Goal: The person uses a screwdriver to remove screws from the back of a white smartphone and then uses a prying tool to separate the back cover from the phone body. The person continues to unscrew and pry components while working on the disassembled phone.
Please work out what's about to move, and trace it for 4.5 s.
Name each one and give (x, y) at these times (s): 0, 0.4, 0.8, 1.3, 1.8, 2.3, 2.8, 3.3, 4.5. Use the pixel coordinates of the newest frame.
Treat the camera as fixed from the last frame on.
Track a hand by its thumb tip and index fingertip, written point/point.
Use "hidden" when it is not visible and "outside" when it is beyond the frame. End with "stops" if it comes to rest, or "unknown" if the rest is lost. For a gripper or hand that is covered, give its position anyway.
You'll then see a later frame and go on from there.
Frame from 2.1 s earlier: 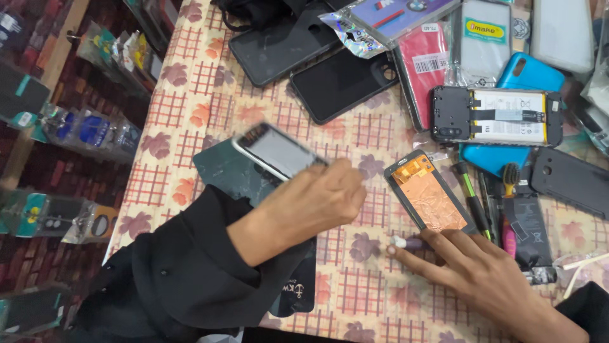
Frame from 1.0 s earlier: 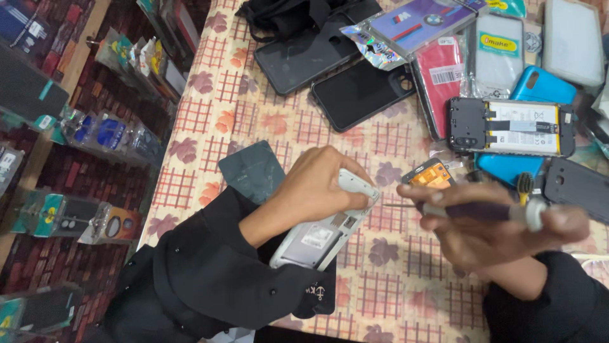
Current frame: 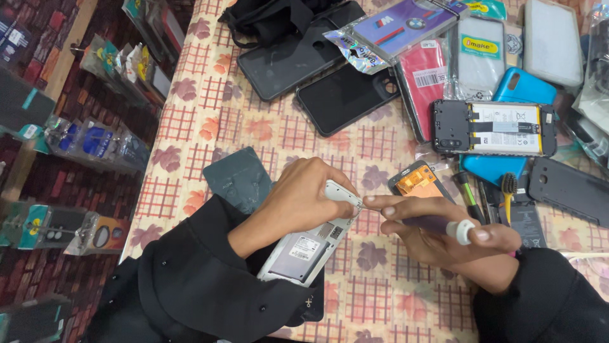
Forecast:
purple screwdriver with white cap: (425, 222) (429, 232) (424, 249) (429, 206) (372, 291) (426, 223) (422, 240) (419, 249) (416, 245)
left hand: (350, 213)/(352, 197) (349, 214)/(351, 198) (349, 216)/(350, 198) (349, 217)/(352, 201) (352, 220)/(351, 204) (353, 224)/(355, 209) stops
right hand: (481, 236)/(396, 218) (436, 240)/(387, 230) (457, 264)/(388, 244) (460, 248)/(422, 210) (373, 278)/(374, 267) (405, 230)/(459, 222) (420, 255)/(397, 234) (457, 263)/(401, 235) (439, 264)/(402, 232)

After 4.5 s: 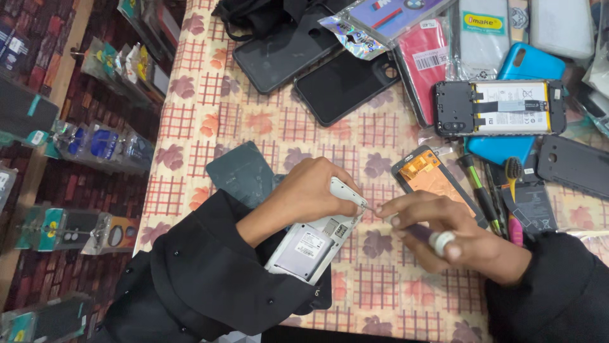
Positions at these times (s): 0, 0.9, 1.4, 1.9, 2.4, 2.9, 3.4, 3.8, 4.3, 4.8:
white smartphone body: (316, 235) (316, 234) (315, 233) (319, 235) (378, 230) (404, 226) (403, 230) (403, 229) (411, 229) (412, 234)
purple screwdriver with white cap: (416, 231) (418, 211) (423, 217) (437, 214) (426, 216) (447, 218) stops
left hand: (354, 213)/(356, 198) (353, 212)/(354, 197) (351, 211)/(354, 196) (357, 211)/(358, 196) (384, 190)/(385, 174) (399, 234)/(376, 191) (391, 234)/(364, 195) (390, 233)/(360, 195) (398, 234)/(368, 191) (400, 240)/(365, 197)
right hand: (439, 249)/(402, 219) (398, 224)/(461, 217) (430, 232)/(396, 225) (454, 209)/(391, 206) (405, 255)/(414, 195) (418, 237)/(428, 199) (411, 238)/(430, 218) (407, 236)/(437, 219) (416, 233)/(450, 225) (416, 237)/(441, 220)

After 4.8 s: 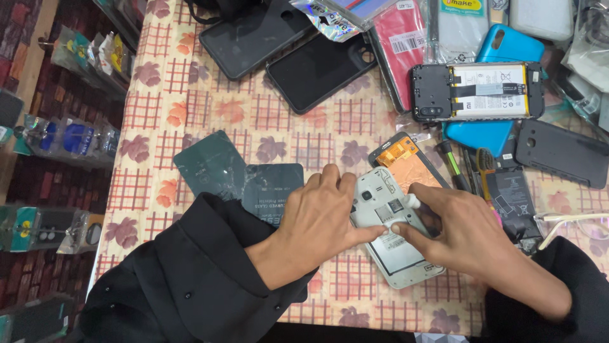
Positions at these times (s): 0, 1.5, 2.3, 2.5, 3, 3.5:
white phone back frame: hidden (295, 129) (291, 129) (290, 130) (298, 131) (306, 150)
purple screwdriver with white cap: (424, 212) (436, 215) (413, 204) (409, 205) (434, 181) (460, 207)
left hand: (379, 234)/(343, 190) (321, 168)/(315, 165) (311, 182)/(308, 179) (311, 181)/(313, 176) (320, 168)/(323, 156) (311, 162)/(311, 144)
right hand: (396, 230)/(421, 211) (409, 223)/(413, 210) (401, 211)/(406, 196) (399, 213)/(403, 196) (429, 197)/(455, 159) (449, 207)/(472, 192)

